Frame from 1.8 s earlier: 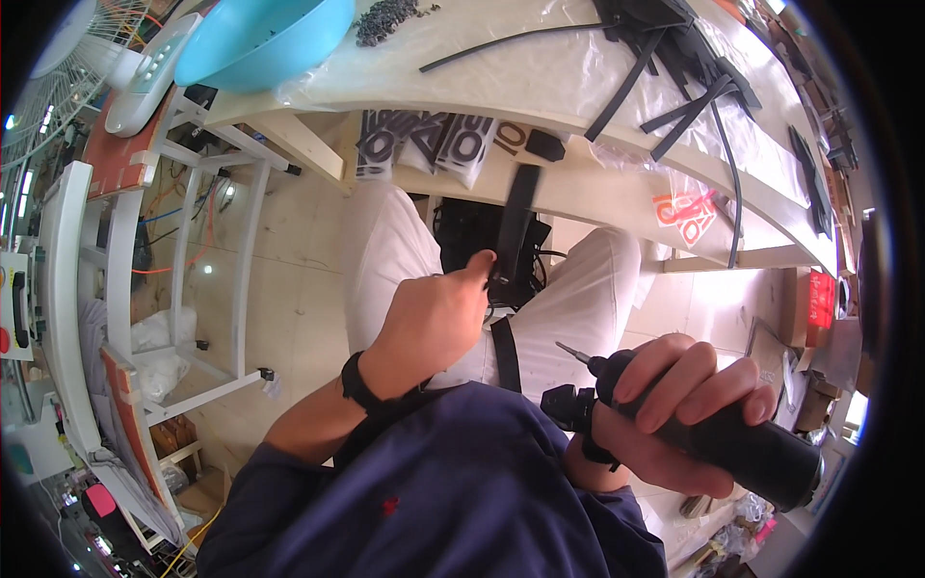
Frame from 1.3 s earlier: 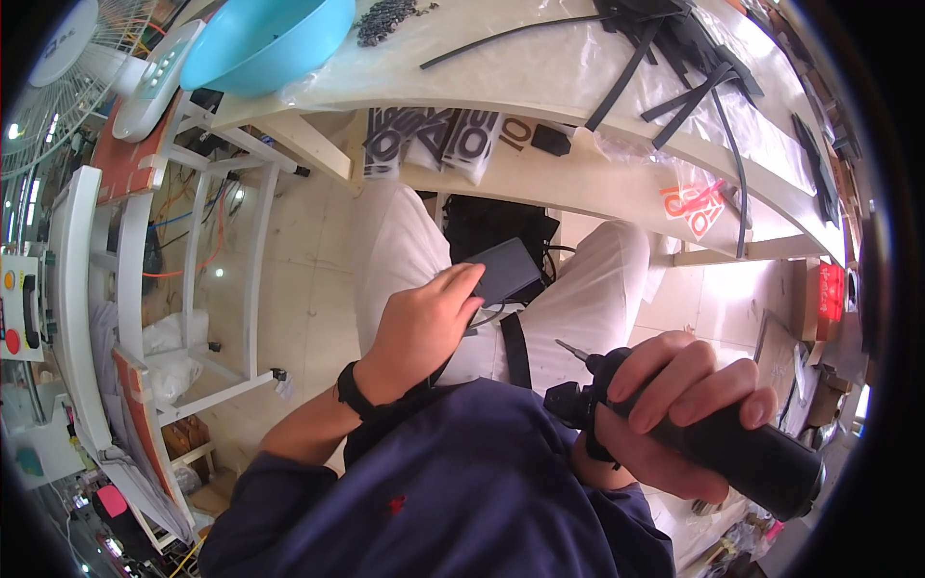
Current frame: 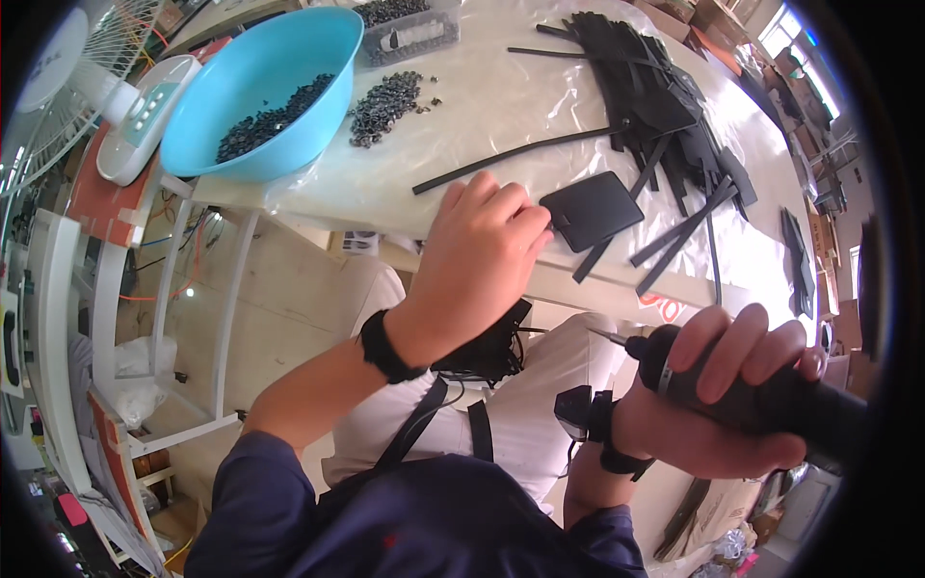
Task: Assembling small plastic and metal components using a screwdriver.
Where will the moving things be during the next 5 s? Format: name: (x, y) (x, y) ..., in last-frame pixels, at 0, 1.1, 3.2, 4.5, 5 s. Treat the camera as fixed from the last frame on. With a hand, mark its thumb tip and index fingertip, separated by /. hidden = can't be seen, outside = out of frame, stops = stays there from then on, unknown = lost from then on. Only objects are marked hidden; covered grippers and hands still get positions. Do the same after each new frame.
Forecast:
black electric screwdriver: (752, 393) (662, 213) (610, 150) (660, 173) (659, 461)
black tag with strap: (593, 211) (585, 209) (582, 220) (578, 224) (570, 359)
left hand: (544, 232)/(547, 224) (536, 247)/(542, 226) (541, 241)/(549, 225) (539, 239)/(548, 224) (518, 385)/(518, 365)
right hand: (785, 473)/(799, 355) (768, 238)/(699, 146) (679, 174)/(623, 91) (721, 202)/(670, 114) (621, 510)/(682, 419)

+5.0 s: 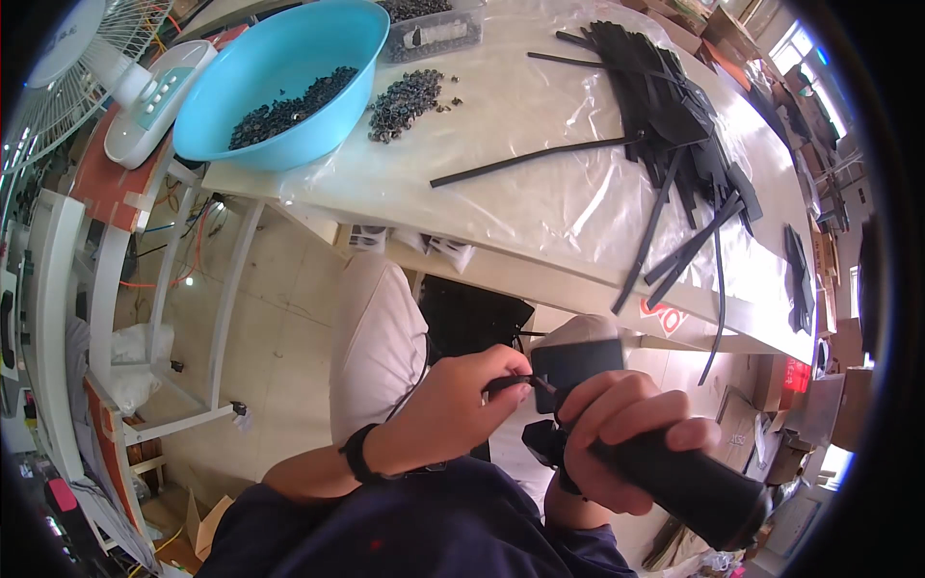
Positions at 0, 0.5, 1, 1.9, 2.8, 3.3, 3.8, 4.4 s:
black electric screwdriver: (665, 470) (666, 549) outside outside outside outside (591, 567) (657, 515)
black tag with strap: (577, 367) (538, 368) (528, 395) (517, 401) (552, 414) (553, 414) (547, 418) hidden
left hand: (525, 391)/(525, 372) (507, 414)/(523, 404) (512, 467)/(517, 446) (516, 482)/(524, 469) (512, 480)/(519, 471) (507, 475)/(514, 464) (512, 471)/(512, 457) (557, 354)/(557, 333)
right hand: (628, 516)/(688, 430) outside/(697, 518) outside outside outside outside outside/(610, 565) (618, 558)/(662, 491)

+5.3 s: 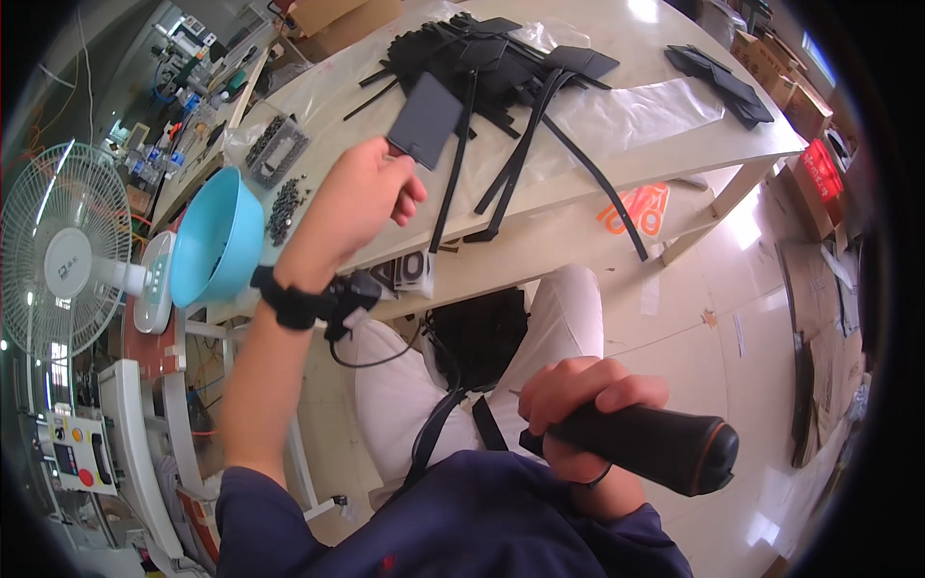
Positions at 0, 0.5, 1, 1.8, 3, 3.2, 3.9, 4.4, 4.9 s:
black electric screwdriver: (636, 436) (600, 524) (513, 534) (483, 556) (575, 346) (569, 343) (589, 387) (508, 433) (473, 441)
black tag with strap: (425, 120) (450, 369) (456, 378) (473, 392) hidden hidden hidden hidden hidden
black tag with strap: (483, 53) (483, 53) (483, 53) (483, 53) (483, 53) (485, 47) (487, 147) (456, 331) (460, 339)
left hand: (408, 166)/(413, 176) (455, 427)/(475, 407) (463, 440)/(482, 425) (459, 445)/(467, 438) (451, 260)/(451, 251) (478, 84)/(469, 89) (433, 204)/(445, 206) (422, 391)/(440, 378) (430, 407)/(443, 396)
right hand: (587, 489)/(612, 400) outside/(654, 499) outside/(547, 524) outside/(496, 546) (559, 374)/(570, 319) (555, 373)/(564, 320) (578, 418)/(595, 349) (514, 498)/(539, 382) (469, 506)/(498, 401)

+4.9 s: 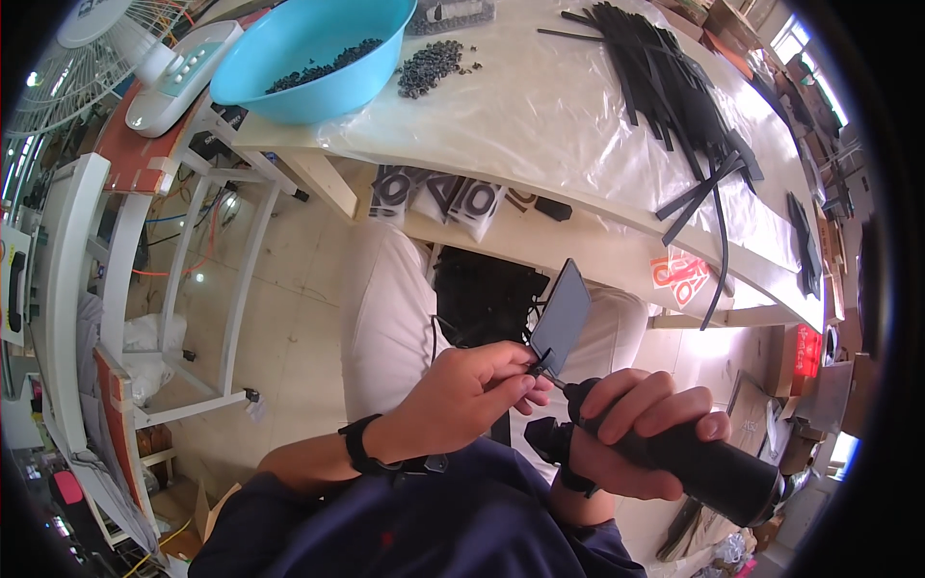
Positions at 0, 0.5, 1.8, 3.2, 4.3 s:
black electric screwdriver: (679, 451) (657, 467) (712, 417) (701, 445) (688, 449)
bunch of black tags with straps: (743, 156) (743, 156) (743, 156) (611, 257) (519, 311)
left hand: (531, 382)/(539, 373) (533, 380)/(540, 371) (705, 206)/(692, 197) (571, 316)/(576, 322) (508, 376)/(525, 356)
right hand: (669, 510)/(711, 420) (620, 528)/(681, 447) (705, 438)/(710, 393) (693, 467)/(709, 410) (689, 508)/(727, 422)

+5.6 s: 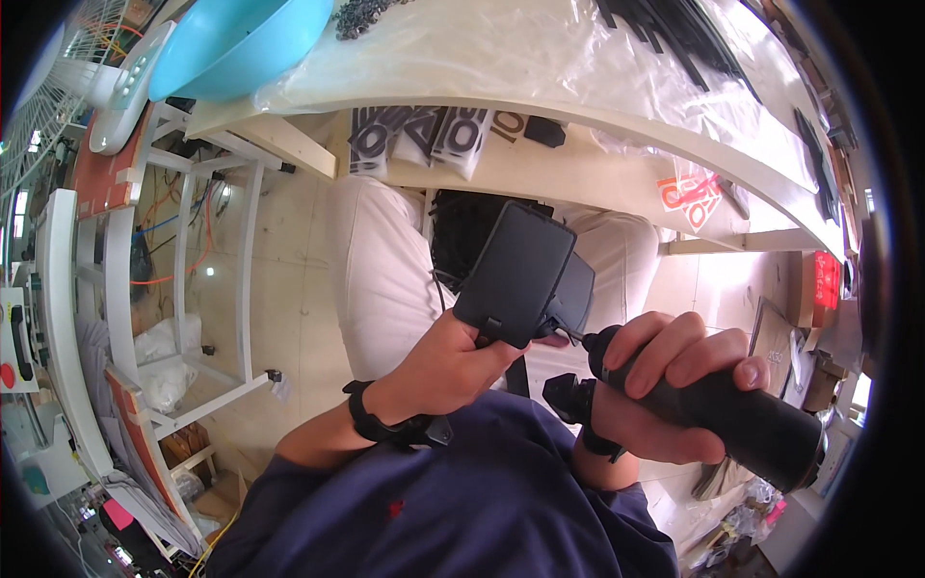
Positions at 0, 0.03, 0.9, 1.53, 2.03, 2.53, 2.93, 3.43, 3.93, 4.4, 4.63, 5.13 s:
black electric screwdriver: (711, 407) (710, 407) (686, 421) (711, 396) (719, 382) (721, 366) (718, 365) (714, 375) (712, 383) (708, 410) (699, 416) (677, 456)
bunch of black tags with straps: (523, 275) (522, 274) (532, 281) (515, 264) (530, 293) (532, 303) (537, 304) (539, 306) (532, 305) (536, 293) (540, 290) (552, 280)
left hand: (524, 340)/(545, 333) (523, 339)/(544, 336) (522, 344)/(538, 339) (517, 321)/(533, 317) (517, 347)/(527, 351) (503, 346)/(517, 335) (507, 344)/(523, 324) (514, 340)/(528, 325) (518, 351)/(525, 347) (540, 368)/(549, 360) (541, 362)/(554, 363) (545, 359)/(557, 358)
right hand: (705, 483)/(758, 365) (702, 484)/(756, 368) (657, 490)/(721, 389) (717, 471)/(747, 354) (729, 463)/(757, 335) (744, 441)/(751, 319) (744, 440)/(751, 317) (737, 447)/(746, 329) (727, 461)/(742, 337) (714, 498)/(756, 369) (690, 508)/(744, 377) (641, 539)/(724, 437)

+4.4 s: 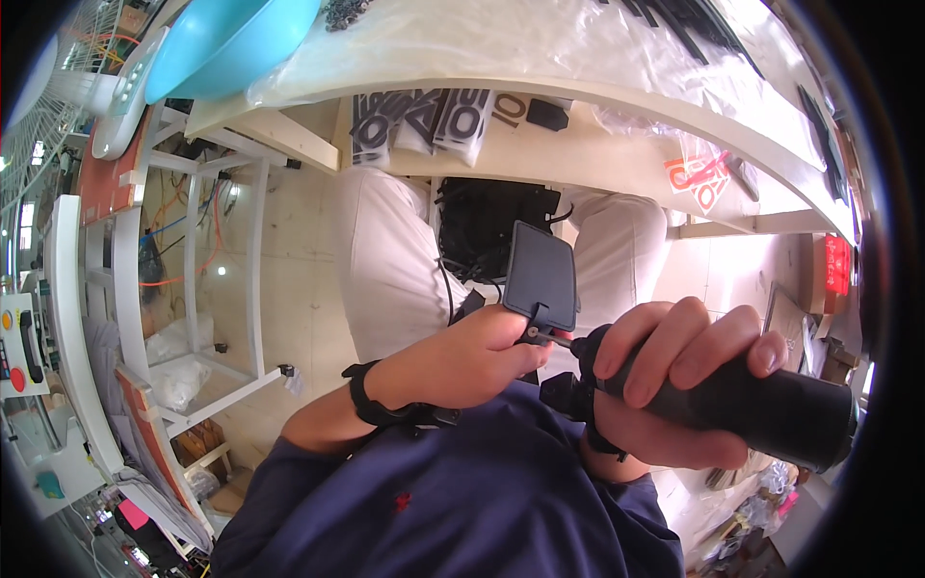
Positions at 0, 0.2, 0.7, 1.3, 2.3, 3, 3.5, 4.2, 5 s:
black electric screwdriver: (720, 396) (710, 403) (686, 446) (677, 443) (656, 405) (649, 249) (620, 226) (625, 232) (709, 371)
bunch of black tags with straps: (541, 276) (545, 273) (558, 262) (565, 268) (555, 262) hidden hidden hidden hidden
black tag with strap: hidden hidden hidden hidden outside outside outside (759, 22) (554, 256)
left hand: (546, 353)/(556, 345) (547, 348)/(561, 349) (551, 345)/(564, 343) (544, 347)/(556, 342) (544, 325)/(528, 321) (583, 187)/(586, 173) outside outside/(688, 11) (527, 326)/(544, 315)
right hand: (726, 493)/(770, 351) (700, 503)/(757, 359) (647, 535)/(737, 425) (635, 532)/(718, 428) (590, 453)/(649, 355) (636, 255)/(633, 224) (602, 221)/(603, 214) (599, 231)/(604, 218) (727, 448)/(758, 322)

